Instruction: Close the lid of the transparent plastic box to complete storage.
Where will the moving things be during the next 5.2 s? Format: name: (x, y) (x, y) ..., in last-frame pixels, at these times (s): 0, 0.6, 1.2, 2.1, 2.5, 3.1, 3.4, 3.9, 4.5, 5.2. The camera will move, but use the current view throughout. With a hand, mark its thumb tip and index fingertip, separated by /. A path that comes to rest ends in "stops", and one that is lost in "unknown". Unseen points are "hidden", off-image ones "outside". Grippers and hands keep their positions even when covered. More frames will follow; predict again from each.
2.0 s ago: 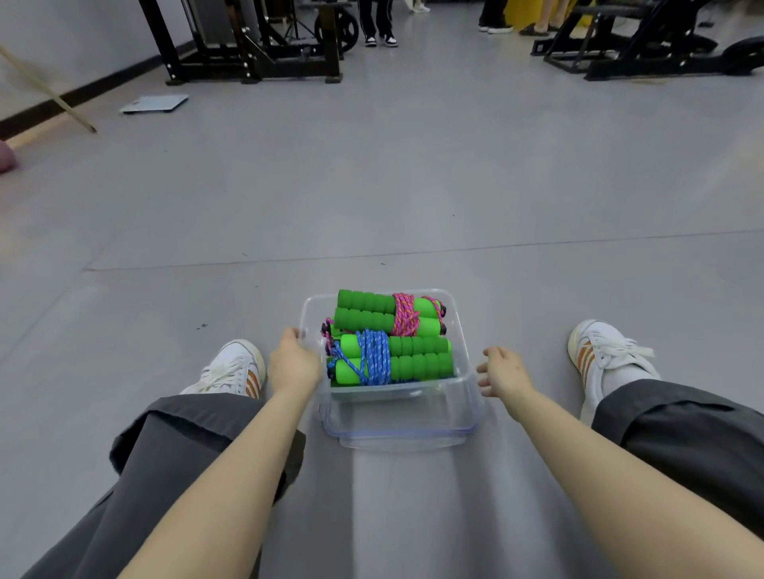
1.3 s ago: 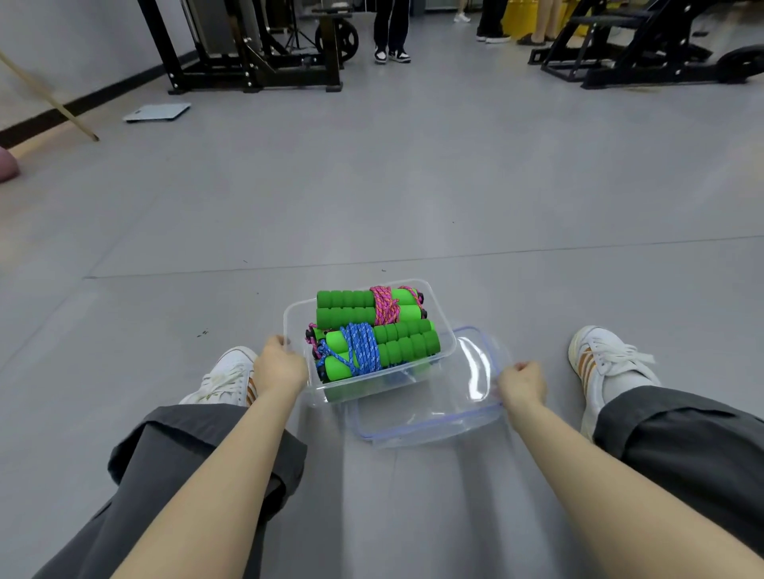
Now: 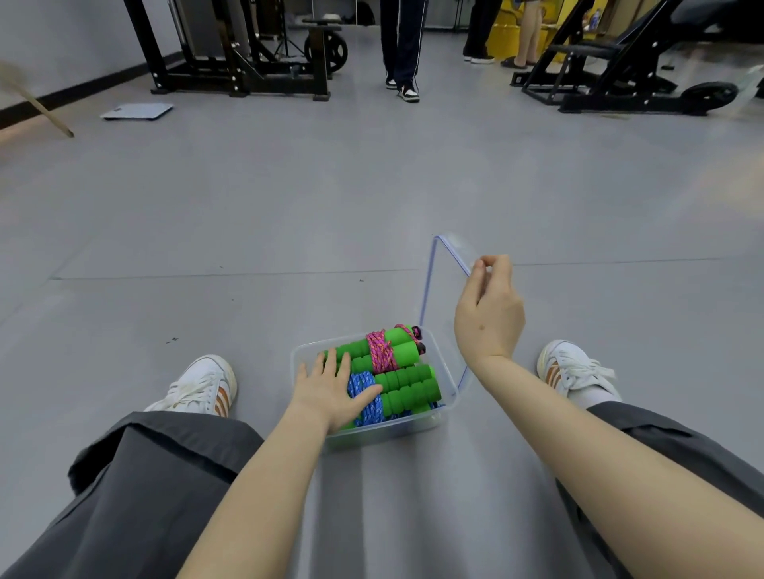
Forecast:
transparent plastic box with jump ropes: (375, 387) (378, 384) (367, 398) (367, 387) (377, 396) (393, 422) (388, 423) (384, 422) (393, 420) (408, 424)
clear lid with blue rim: (449, 313) (458, 315) (393, 357) (369, 375) (379, 385) (391, 411) (386, 413) (382, 412) (392, 412) (408, 417)
left hand: (377, 386)/(347, 349) (421, 385)/(404, 338) (276, 319)/(311, 349) (296, 359)/(280, 371) (307, 362)/(297, 381) (399, 378)/(389, 341) (424, 399)/(389, 347) (424, 400)/(391, 347) (424, 389)/(375, 353) (400, 378)/(360, 386)
right hand: (484, 264)/(479, 267) (491, 265)/(482, 271) (328, 347)/(342, 354) (427, 342)/(449, 345) (428, 356)/(449, 372) (452, 382)/(468, 397) (476, 381)/(466, 384) (453, 386)/(466, 380) (459, 403)/(500, 400) (448, 387)/(450, 384)

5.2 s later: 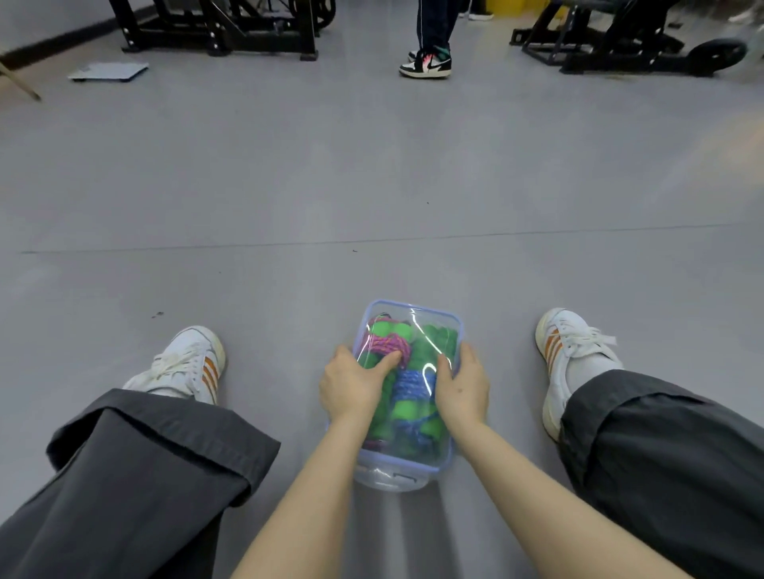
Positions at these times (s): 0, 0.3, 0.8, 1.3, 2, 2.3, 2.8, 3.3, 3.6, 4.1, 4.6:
transparent plastic box with jump ropes: (405, 395) (421, 397) (418, 395) (421, 393) (419, 393) (420, 397) (415, 393) (417, 384) (378, 369) (369, 362) (371, 355)
clear lid with blue rim: (405, 388) (421, 388) (417, 388) (420, 388) (418, 387) (418, 388) (413, 383) (415, 377) (375, 357) (367, 353) (370, 349)
left hand: (396, 350)/(355, 359) (406, 354)/(362, 372) (409, 366)/(408, 358) (426, 363)/(405, 325) (424, 364)/(408, 348) (478, 458)/(443, 372) (467, 475)/(465, 381) (446, 470)/(457, 382) (425, 381)/(399, 351) (395, 418)/(372, 343) (382, 404)/(365, 346)
right hand: (446, 357)/(448, 354) (462, 352)/(460, 365) (458, 349)/(453, 345) (461, 358)/(452, 359) (451, 347)/(451, 367) (478, 359)/(461, 371) (466, 383)/(449, 375) (468, 372)/(474, 360) (408, 415)/(418, 414) (404, 392)/(389, 328) (402, 396)/(395, 351)

